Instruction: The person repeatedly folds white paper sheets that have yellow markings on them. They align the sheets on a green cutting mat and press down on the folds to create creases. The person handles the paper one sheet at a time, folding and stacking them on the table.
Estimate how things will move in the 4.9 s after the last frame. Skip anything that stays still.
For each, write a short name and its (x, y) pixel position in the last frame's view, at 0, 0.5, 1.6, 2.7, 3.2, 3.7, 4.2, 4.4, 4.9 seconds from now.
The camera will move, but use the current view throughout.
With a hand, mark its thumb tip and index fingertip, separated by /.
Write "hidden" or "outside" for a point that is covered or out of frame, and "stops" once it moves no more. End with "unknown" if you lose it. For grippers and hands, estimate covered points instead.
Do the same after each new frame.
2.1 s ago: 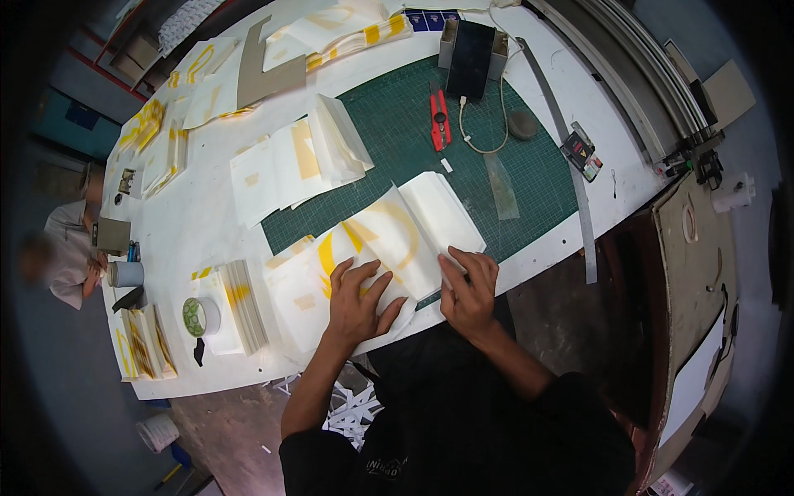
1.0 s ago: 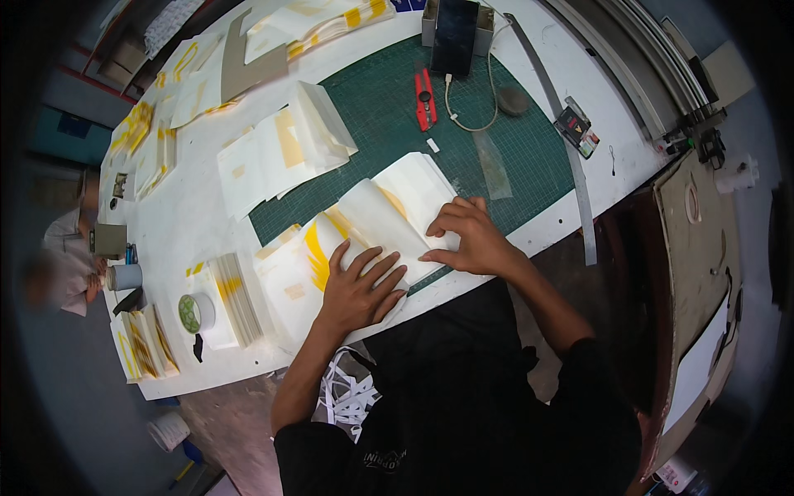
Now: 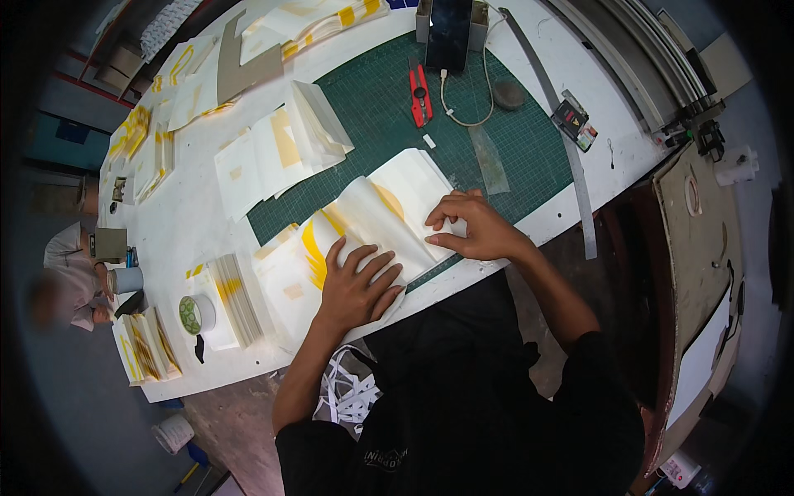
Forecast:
white paper sheet with yellow markings: (376, 219) (376, 219) (375, 219) (387, 222) (377, 220) (344, 253) (337, 250) (334, 244) (334, 240)
white paper sheet with yellow markings: hidden hidden hidden hidden hidden (404, 211) (399, 212) (382, 227) (384, 224)
left hand: (399, 288)/(396, 268) (398, 288)/(395, 269) (400, 289)/(398, 267) (399, 287)/(398, 265) (399, 289)/(397, 264) (385, 295)/(372, 278) (377, 286)/(375, 275) (379, 283)/(375, 274) (384, 279)/(379, 263)
right hand: (433, 245)/(432, 229) (425, 262)/(427, 231) (435, 261)/(428, 228) (369, 169)/(379, 142) (414, 266)/(422, 242) (415, 279)/(423, 259) (440, 252)/(447, 229) (426, 272)/(420, 244) (436, 270)/(423, 253)

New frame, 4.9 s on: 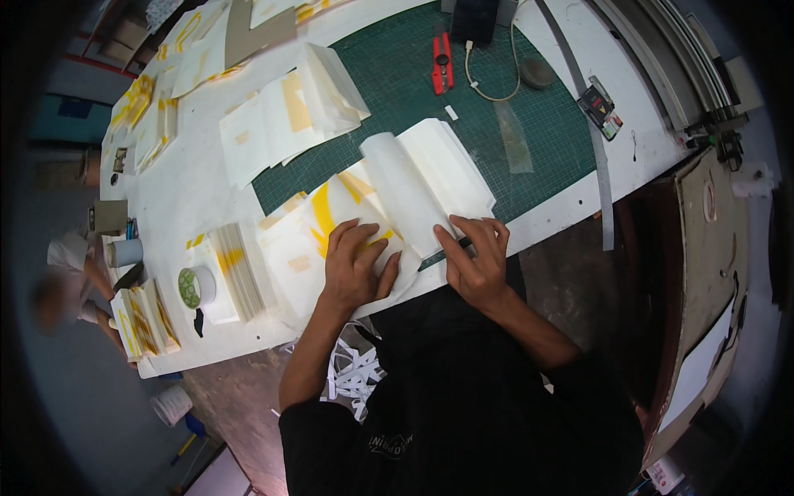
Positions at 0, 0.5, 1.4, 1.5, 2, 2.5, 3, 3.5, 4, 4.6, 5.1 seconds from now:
white paper sheet with yellow markings: (345, 211) (343, 202) (339, 199) stops
left hand: (396, 254)/(392, 238) (411, 265)/(415, 236) (411, 269)/(413, 243) (410, 269)/(413, 243) (411, 269)/(412, 244) (411, 269)/(413, 243) (411, 267)/(413, 241) (401, 269)/(407, 245) (399, 269)/(408, 244) stops
right hand: (451, 249)/(439, 229) (449, 262)/(439, 235) (440, 268)/(440, 243) (439, 268)/(440, 243) (439, 267)/(442, 241) (443, 265)/(446, 240) (439, 270)/(447, 240) stops

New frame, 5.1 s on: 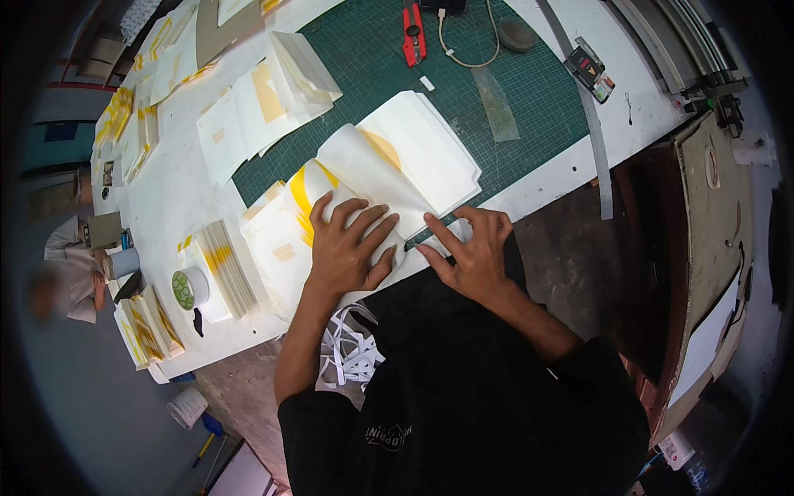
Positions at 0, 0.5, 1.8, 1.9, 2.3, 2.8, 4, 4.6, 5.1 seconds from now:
white paper sheet with yellow markings: (366, 174) (368, 173) (370, 170) (371, 169) (331, 202) (331, 200) (317, 193) (310, 197) (311, 198)
white paper sheet with yellow markings: hidden hidden hidden hidden (400, 156) (399, 159) (371, 173) stops
left hand: (390, 248)/(395, 218) (391, 248)/(399, 216) (392, 249)/(399, 218) (393, 249)/(399, 218) (381, 252)/(363, 214) (378, 247)/(370, 231) (380, 245)/(385, 218) (383, 254)/(391, 221) (383, 257)/(398, 226)
right hand: (424, 250)/(429, 218) (432, 246)/(435, 216) (407, 184)/(422, 171) (410, 196)/(424, 182) (397, 257)/(384, 232) (451, 191)/(465, 173) (421, 238)/(418, 198) (418, 245)/(407, 205) (417, 245)/(406, 205)

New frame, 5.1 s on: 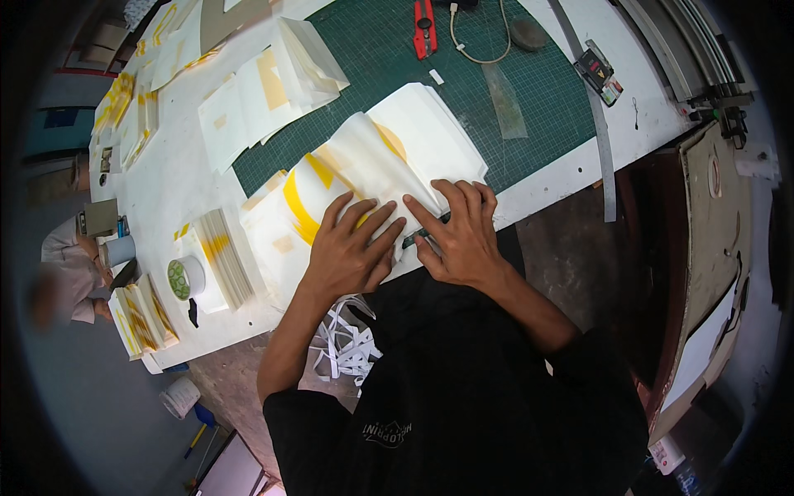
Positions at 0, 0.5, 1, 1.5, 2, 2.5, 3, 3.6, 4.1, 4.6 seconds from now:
white paper sheet with yellow markings: (372, 161) (368, 162) (367, 161) (371, 160) (371, 159) (371, 161) (382, 161) (335, 193) (329, 200) (324, 196)
white paper sheet with yellow markings: hidden hidden hidden hidden hidden hidden hidden (409, 149) (405, 156) (389, 158)
left hand: (385, 251)/(401, 220) (383, 251)/(400, 222) (387, 247)/(402, 220) (389, 245)/(407, 216) (390, 245)/(409, 216) (389, 244)/(408, 216) (390, 243)/(408, 216) (367, 248)/(363, 211) (359, 248)/(362, 229) (366, 239)/(365, 226)
right hand: (419, 240)/(410, 198) (417, 250)/(422, 212) (420, 251)/(432, 211) (426, 248)/(437, 208) (433, 245)/(442, 208) (426, 220)/(427, 184) (399, 130)/(402, 115) (399, 260)/(390, 248) (447, 197)/(464, 175) (434, 208)/(443, 180)

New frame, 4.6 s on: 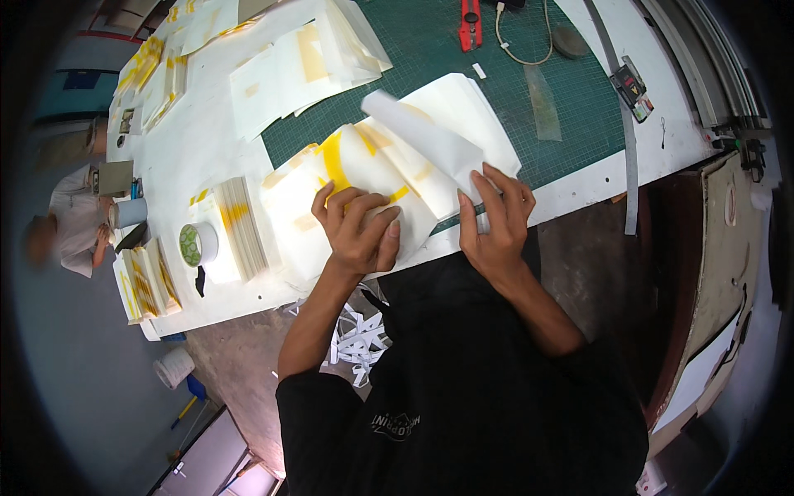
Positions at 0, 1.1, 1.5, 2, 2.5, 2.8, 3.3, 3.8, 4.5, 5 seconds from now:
white paper sheet with yellow markings: (357, 174) (345, 164) stops
white paper sheet with yellow markings: (428, 143) (419, 146) (408, 144) (405, 147) (405, 145) (407, 145) (408, 146) (407, 146) (420, 152) (414, 146)
left hand: (394, 222)/(394, 209) (407, 220)/(413, 201) (413, 230)/(424, 201) (418, 233)/(421, 203) (420, 231)/(428, 200) stops
right hand: (464, 199)/(477, 172) (458, 223)/(451, 203) (450, 230)/(443, 209) (448, 234)/(460, 204) (450, 233)/(463, 202) (453, 232)/(466, 200) unknown

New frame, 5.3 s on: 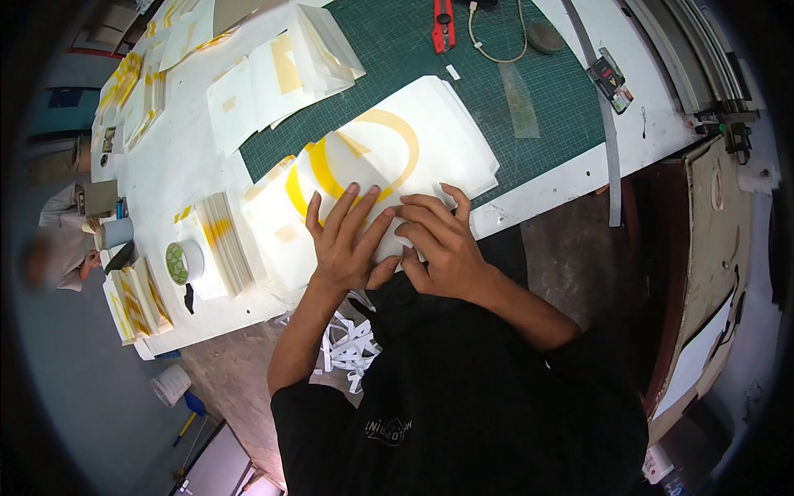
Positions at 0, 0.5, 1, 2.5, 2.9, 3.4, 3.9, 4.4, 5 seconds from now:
white paper sheet with yellow markings: (345, 180) (339, 186) (330, 179) (310, 184) stops
white paper sheet with yellow markings: (424, 140) (418, 146) (418, 142) (389, 152) (385, 155) stops
left hand: (400, 244)/(389, 208) (376, 240)/(377, 217) (384, 231)/(387, 210) (390, 245)/(404, 207) stops
right hand: (407, 247)/(403, 232) (462, 183)/(479, 162) (452, 188)/(461, 170) (424, 230)/(425, 196) (431, 234)/(442, 203) (428, 238)/(444, 206) (432, 236)/(448, 204) (439, 234)/(452, 202) (443, 232)/(453, 202)

